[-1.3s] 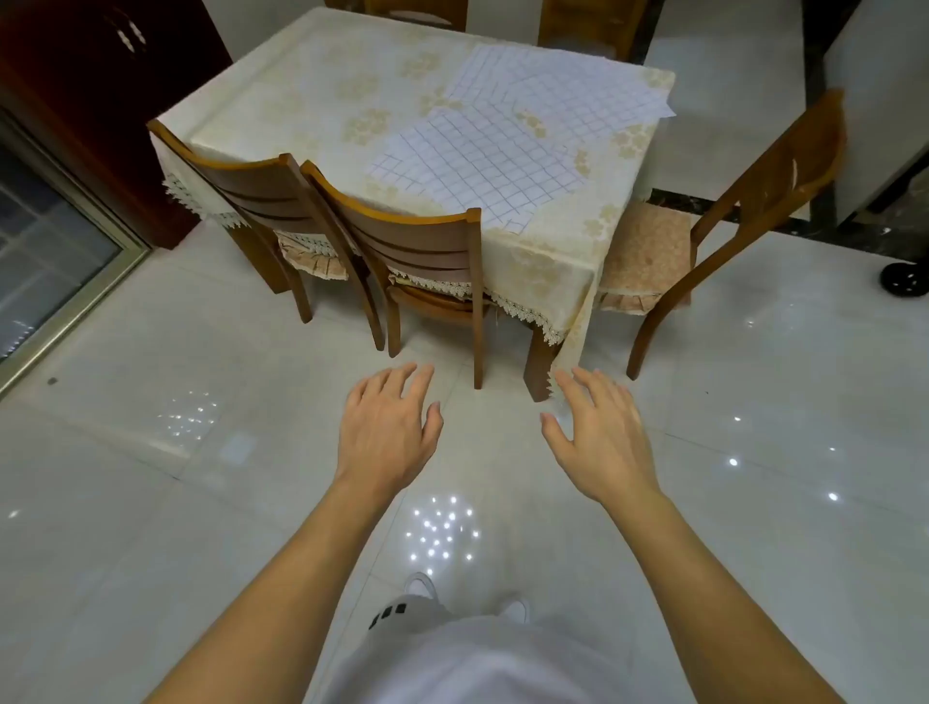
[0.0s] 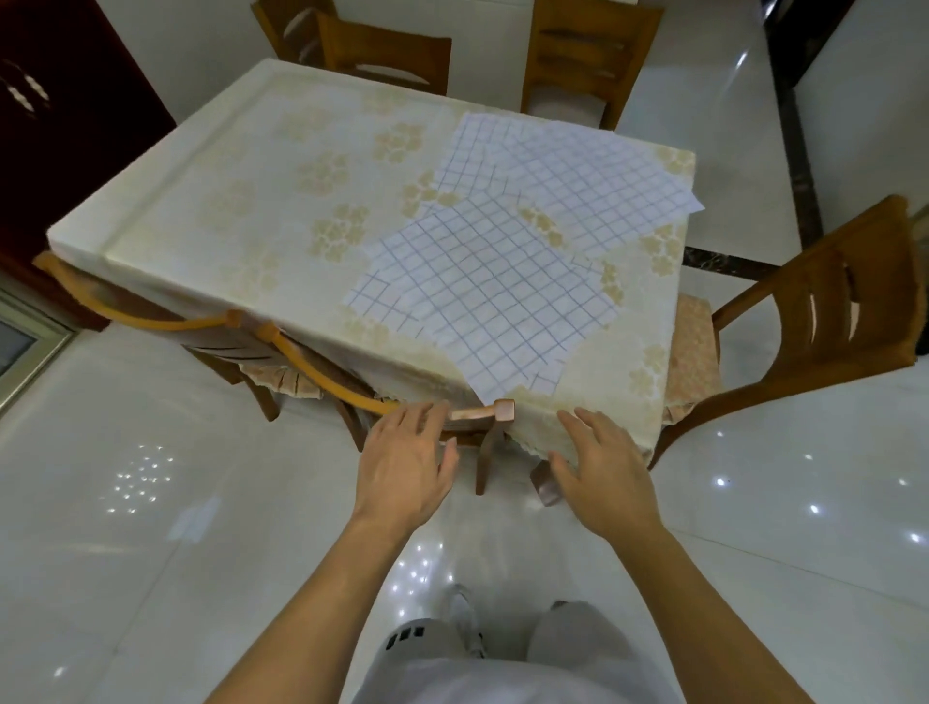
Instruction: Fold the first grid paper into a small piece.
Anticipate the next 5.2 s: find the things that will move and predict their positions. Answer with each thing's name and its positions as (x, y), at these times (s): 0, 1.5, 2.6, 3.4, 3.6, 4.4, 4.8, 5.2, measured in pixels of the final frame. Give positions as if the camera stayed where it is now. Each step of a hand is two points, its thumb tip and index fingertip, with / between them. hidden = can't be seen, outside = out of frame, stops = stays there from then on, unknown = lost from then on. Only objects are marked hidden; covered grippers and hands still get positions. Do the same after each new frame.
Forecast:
white grid paper: (493, 290) (483, 279) (485, 279) (485, 279) (489, 284) (477, 287) (467, 296) (467, 281)
left hand: (447, 440)/(437, 414) (538, 363)/(518, 321) (537, 364)/(526, 328) (474, 363)/(485, 328) (465, 374)/(473, 331) (413, 279)/(411, 277) (407, 251)/(407, 254) (418, 254)/(414, 239)
right hand: (556, 455)/(567, 421) (571, 343)/(549, 317) (569, 347)/(560, 339) (579, 345)/(559, 329) (584, 342)/(560, 331) (523, 250)/(510, 251) (500, 241)/(491, 236) (498, 233)/(500, 217)

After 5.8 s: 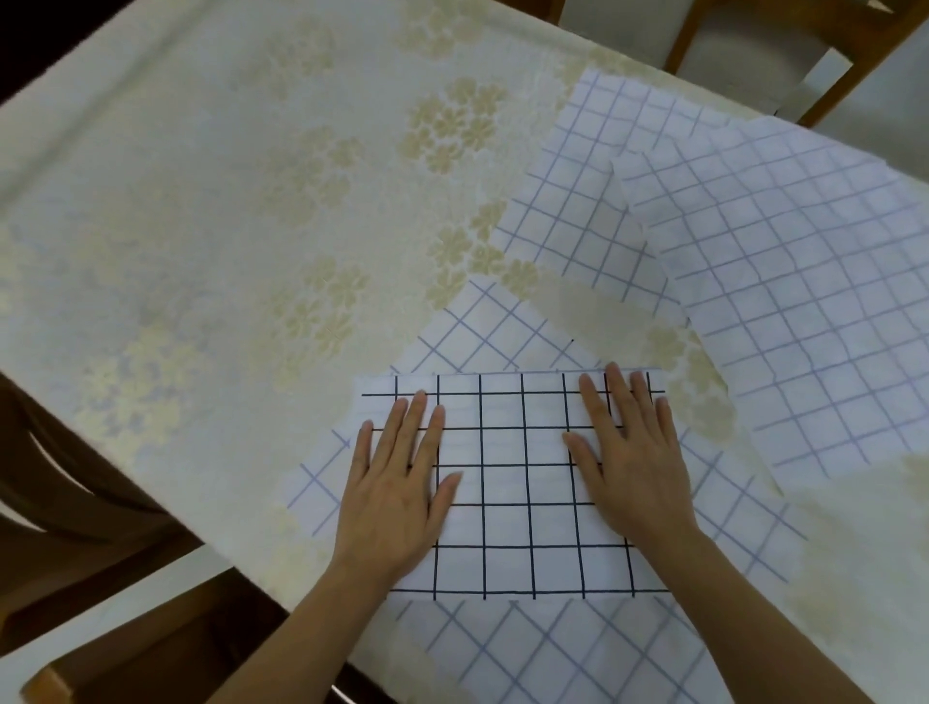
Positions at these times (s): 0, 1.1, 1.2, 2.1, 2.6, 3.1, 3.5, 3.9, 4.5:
white grid paper: (515, 482) (513, 480) (513, 479) (500, 481) (494, 500) (470, 501) (470, 499) (437, 499) (415, 487)
left hand: (452, 474)/(432, 411) (462, 541)/(430, 471) (454, 540)/(419, 470) (434, 539)/(394, 475) (350, 550)/(324, 523) (357, 523)/(321, 522) (356, 522)/(332, 521) (302, 501)/(294, 489) (246, 460)/(250, 461)
right hand: (575, 435)/(594, 382) (577, 523)/(610, 452) (583, 523)/(614, 450) (574, 529)/(594, 449) (395, 482)/(350, 481) (356, 491)/(330, 482) (341, 495)/(337, 482) (317, 475)/(300, 470) (301, 404)/(318, 409)

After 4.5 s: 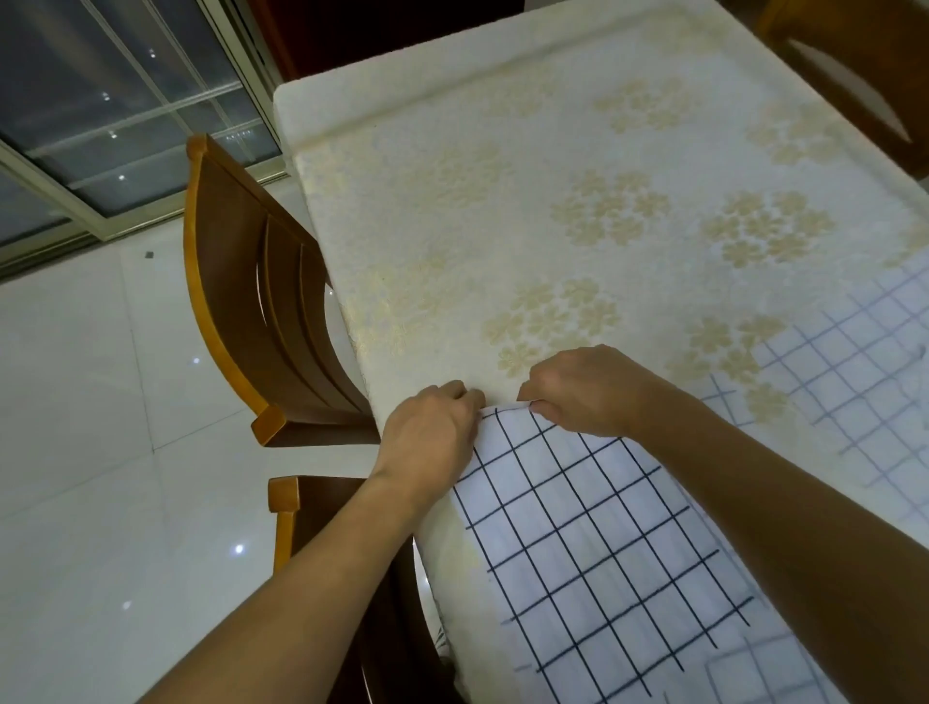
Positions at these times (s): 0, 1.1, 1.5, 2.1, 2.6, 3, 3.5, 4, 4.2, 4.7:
white grid paper: (595, 530) (619, 590) (609, 575) (617, 588) (603, 569) (605, 567) (605, 570) (617, 570) (615, 572) (611, 579)
left hand: (470, 413)/(467, 414) (521, 634)/(585, 547) outside/(616, 643) (597, 610)/(601, 529) (600, 583)/(585, 505) (604, 579)/(575, 500) (597, 607)/(565, 521) (589, 610)/(558, 519) (599, 615)/(563, 521) (611, 552)/(648, 531)
right hand: (535, 396)/(536, 406) (681, 570)/(631, 529) (683, 659)/(647, 614) (650, 592)/(651, 525) (622, 529)/(644, 468) (609, 534)/(625, 467) (623, 578)/(658, 509) (659, 585)/(702, 517) (669, 583)/(713, 519) (721, 609)/(766, 583)

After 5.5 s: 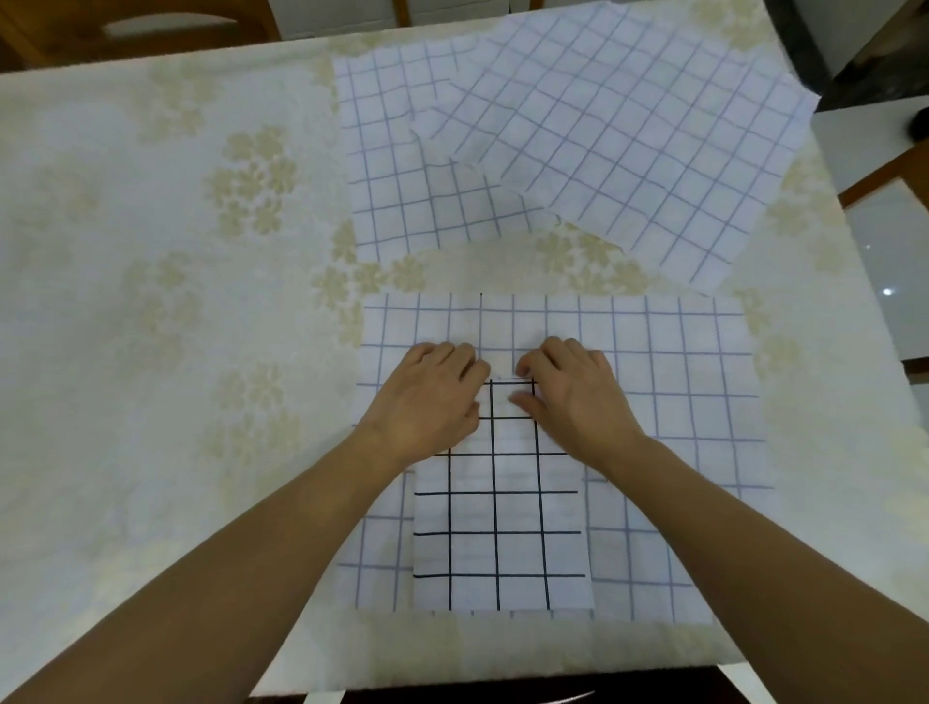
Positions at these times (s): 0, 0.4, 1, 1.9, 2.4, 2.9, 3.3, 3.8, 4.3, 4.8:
white grid paper: (501, 491) (502, 493) (509, 455) (523, 459) (523, 470) (521, 522) (528, 531) (531, 530) (540, 538) (545, 554)
left hand: (472, 403)/(471, 380) (475, 401)/(470, 387) (472, 365)/(466, 357) (460, 409)/(480, 344) (446, 412)/(483, 368) (442, 537)/(484, 466) (503, 576)/(491, 491) (476, 576)/(488, 488) (531, 606)/(498, 520) (544, 605)/(510, 527)
right hand: (517, 399)/(528, 374) (514, 401)/(528, 387) (515, 370)/(511, 363) (520, 376)/(506, 365) (545, 417)/(517, 391) (573, 523)/(535, 488) (593, 548)/(546, 501) (610, 553)/(555, 511) (623, 566)/(574, 530) (593, 604)/(575, 537)

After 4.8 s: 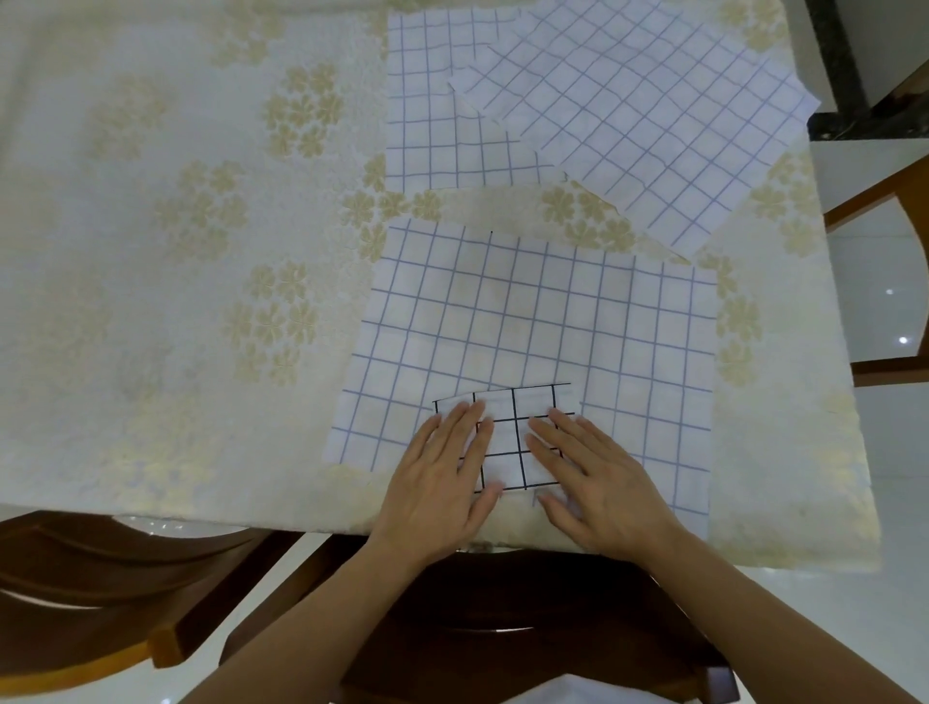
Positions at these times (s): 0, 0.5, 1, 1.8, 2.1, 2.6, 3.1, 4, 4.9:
white grid paper: (507, 440) (504, 438) (500, 439) (509, 438) (509, 439) (507, 440) (508, 427) (499, 437) (530, 431)
left hand: (498, 476)/(481, 416) (500, 438)/(478, 379) (484, 448)/(458, 387) (443, 425)/(422, 392) (437, 445)/(424, 446) (443, 439)/(431, 445) (440, 431)/(431, 429) (435, 442)/(446, 444) (437, 406)/(444, 447)
right hand: (539, 484)/(534, 432) (505, 439)/(524, 376) (523, 441)/(547, 377) (585, 424)/(599, 390) (577, 428)/(591, 432) (563, 420)/(579, 430) (577, 408)/(595, 403) (552, 422)/(568, 443) (618, 401)/(617, 444)

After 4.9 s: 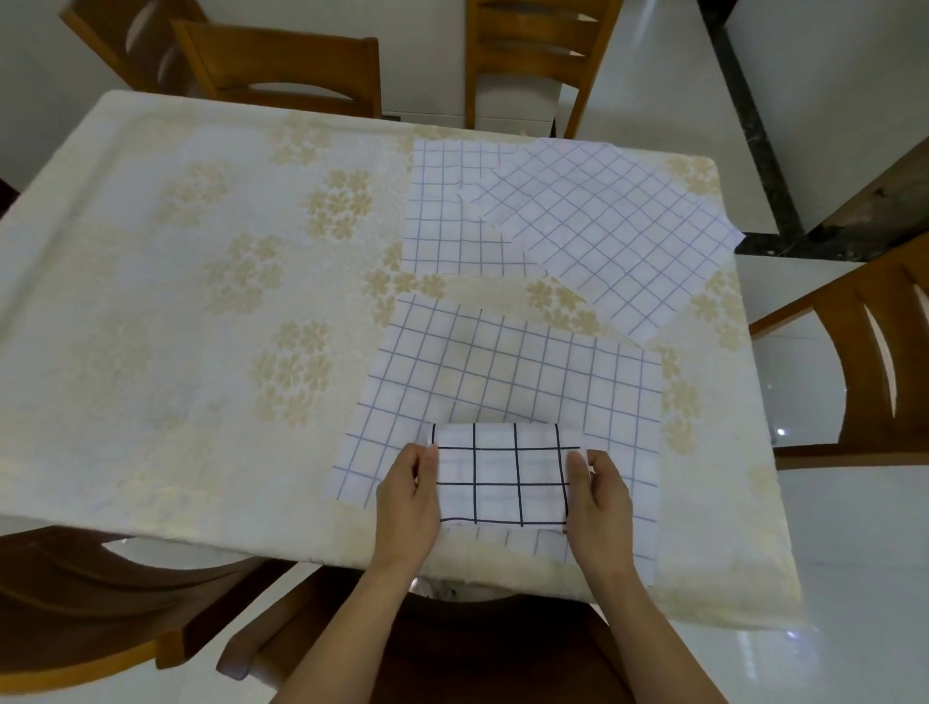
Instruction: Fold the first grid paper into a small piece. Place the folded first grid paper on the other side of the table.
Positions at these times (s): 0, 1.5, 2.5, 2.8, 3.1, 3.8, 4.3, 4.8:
white grid paper: (505, 473) outside outside outside outside outside outside outside
left hand: (433, 448)/(435, 482) outside outside outside outside outside outside outside
right hand: (575, 454)/(574, 489) outside outside outside outside outside outside outside

